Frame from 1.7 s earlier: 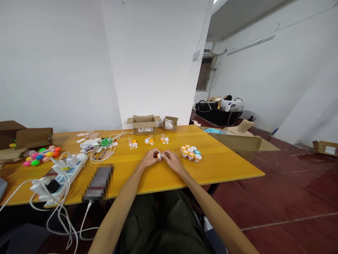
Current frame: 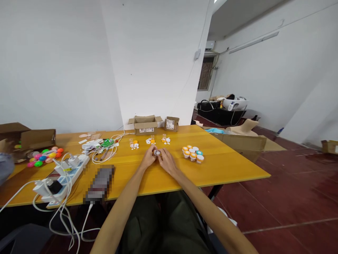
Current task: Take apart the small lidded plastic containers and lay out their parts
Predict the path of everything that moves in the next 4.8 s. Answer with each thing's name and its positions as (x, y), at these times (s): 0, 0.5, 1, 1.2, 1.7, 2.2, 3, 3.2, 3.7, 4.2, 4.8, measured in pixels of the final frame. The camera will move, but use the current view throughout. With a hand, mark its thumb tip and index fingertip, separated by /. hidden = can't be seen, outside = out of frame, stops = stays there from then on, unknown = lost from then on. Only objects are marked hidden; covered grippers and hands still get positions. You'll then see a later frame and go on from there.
left hand: (155, 157)/(156, 152) (157, 159)/(162, 155) (157, 160)/(164, 156) (158, 160)/(164, 156) (158, 160)/(164, 157) (157, 160)/(163, 156) (157, 161)/(161, 161) (157, 160)/(161, 160) (158, 157)/(163, 156) (157, 156)/(160, 151) (158, 156)/(160, 150)

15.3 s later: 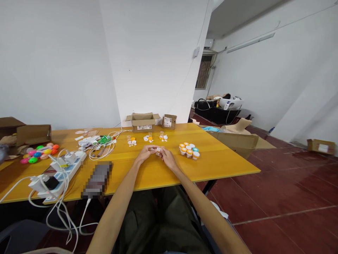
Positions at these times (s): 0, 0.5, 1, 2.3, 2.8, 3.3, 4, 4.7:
left hand: (159, 151)/(160, 149) (159, 151)/(159, 148) (160, 151)/(160, 151) (159, 151)/(158, 155) stops

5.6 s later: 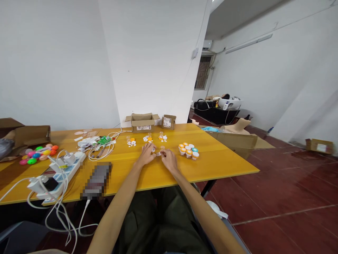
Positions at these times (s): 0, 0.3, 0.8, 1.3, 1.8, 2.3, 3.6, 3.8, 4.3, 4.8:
orange plastic lid: hidden hidden hidden hidden hidden hidden (147, 141) (146, 142) (152, 148) (153, 148)
left hand: (153, 155)/(157, 151) (152, 153)/(157, 150) (155, 151)/(156, 146) (157, 154)/(161, 148) (156, 154)/(160, 150) (158, 154)/(159, 150) (149, 143)/(149, 139) (149, 144)/(149, 139) (154, 152)/(157, 146) (154, 153)/(158, 148)
right hand: (161, 155)/(158, 154) (161, 155)/(158, 153) (160, 151)/(157, 152) (156, 151)/(156, 151) (156, 152)/(157, 151) (157, 151)/(157, 150) (145, 156)/(143, 158) (148, 155)/(144, 154) (156, 148)/(152, 148) (157, 150)/(152, 150)

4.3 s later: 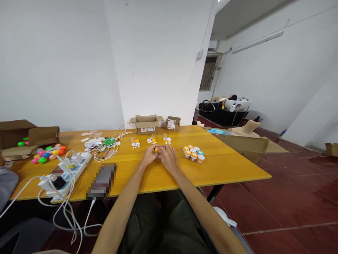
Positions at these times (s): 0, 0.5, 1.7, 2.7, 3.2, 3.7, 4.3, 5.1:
orange plastic lid: (156, 150) (157, 150) (154, 154) (151, 159) (151, 158) (152, 159) (150, 158) hidden
left hand: (158, 153)/(161, 147) (157, 155)/(162, 150) (154, 157)/(157, 153) (151, 162)/(154, 160) (150, 162)/(153, 161) (150, 159)/(151, 157) (149, 160)/(151, 160) (149, 161)/(150, 161)
right hand: (160, 150)/(156, 150) (161, 151)/(156, 151) (157, 155)/(152, 154) (153, 159)/(150, 160) (154, 159)/(150, 160) (155, 155)/(152, 157) (151, 159)/(149, 159) (150, 161)/(150, 160)

